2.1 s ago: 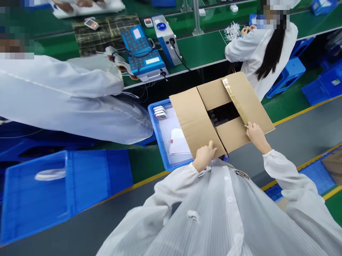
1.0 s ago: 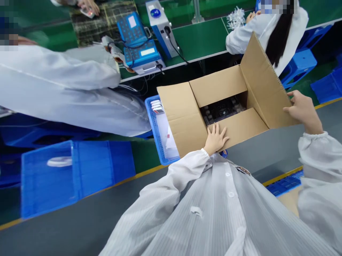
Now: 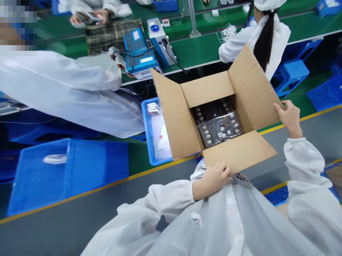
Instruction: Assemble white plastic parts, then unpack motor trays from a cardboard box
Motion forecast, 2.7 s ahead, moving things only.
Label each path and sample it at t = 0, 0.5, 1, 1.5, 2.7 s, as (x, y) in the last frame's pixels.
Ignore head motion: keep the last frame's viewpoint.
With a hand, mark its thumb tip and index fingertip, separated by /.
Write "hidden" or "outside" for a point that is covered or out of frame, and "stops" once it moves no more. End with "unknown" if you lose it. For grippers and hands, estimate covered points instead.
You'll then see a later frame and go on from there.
brown cardboard box: (215, 117) (216, 116) (210, 123) (214, 128) (226, 94)
left hand: (230, 175)/(224, 172) (227, 170)/(227, 168) (229, 165)/(227, 166) (224, 144)/(225, 143) (260, 111)/(264, 109)
right hand: (274, 106)/(278, 105) (270, 109)/(275, 105) (254, 138)/(257, 133) (259, 158)/(258, 153) (298, 112)/(289, 118)

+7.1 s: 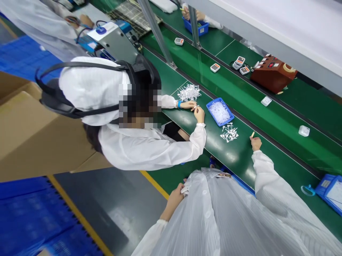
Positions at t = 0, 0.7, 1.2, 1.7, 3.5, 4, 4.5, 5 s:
clear plastic cover sheet: hidden hidden hidden hidden outside (9, 142) outside outside
left hand: (182, 193)/(183, 190) (177, 198)/(176, 197) (132, 239)/(137, 234) outside outside (6, 177)/(31, 161) outside outside
right hand: (251, 136)/(253, 137) (247, 130)/(250, 130) unknown

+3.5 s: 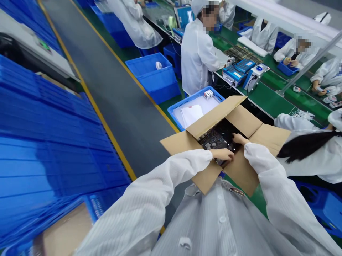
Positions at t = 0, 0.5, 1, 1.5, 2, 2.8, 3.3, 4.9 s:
clear plastic cover sheet: (222, 141) (223, 134) (225, 133) (229, 135) (249, 135) (282, 177) (288, 178) (55, 199)
left hand: (229, 163)/(233, 163) (222, 158)/(231, 149) (225, 140)/(234, 135) (218, 127)/(219, 123) (223, 144)/(225, 138) (220, 152)/(225, 142) (237, 156)/(236, 149) outside/(48, 224)
right hand: (229, 140)/(230, 137) (251, 121)/(250, 111) (252, 119)/(253, 111) (258, 123)/(254, 119) (261, 144)/(267, 130) (297, 230)/(315, 221) (312, 226)/(319, 212) (115, 236)/(98, 226)

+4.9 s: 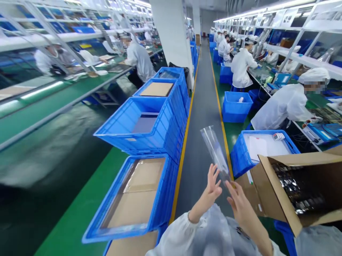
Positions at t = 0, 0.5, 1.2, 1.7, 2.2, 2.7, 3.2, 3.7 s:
clear plastic cover sheet: (216, 153) (217, 150) (222, 118) (206, 96) (206, 88) (206, 75) (197, 69) (194, 64)
left hand: (219, 186)/(211, 163) (214, 156)/(212, 152) (218, 117)/(218, 118) (204, 93)/(204, 95) (205, 84)/(205, 86) (204, 71)/(204, 74) (195, 66)/(195, 67) (192, 61)/(191, 62)
right hand: (230, 198)/(225, 184) (216, 178)/(209, 166) (228, 124)/(226, 122) (214, 104)/(212, 102) (212, 92)/(211, 91) (211, 79)/(210, 79) (201, 73)/(200, 72) (200, 69)/(200, 68)

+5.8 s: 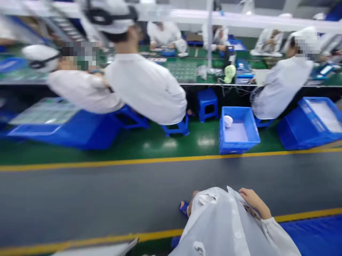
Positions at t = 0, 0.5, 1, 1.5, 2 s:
right hand: (241, 193)/(238, 194) (322, 181)/(316, 191) outside outside outside

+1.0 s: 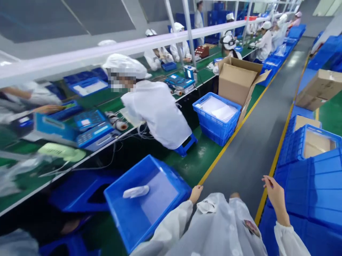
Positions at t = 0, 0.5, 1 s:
left hand: (210, 178)/(207, 178) (249, 128)/(247, 129) (249, 80)/(250, 80)
right hand: (266, 178)/(263, 177) (294, 126)/(291, 126) (273, 76)/(270, 77)

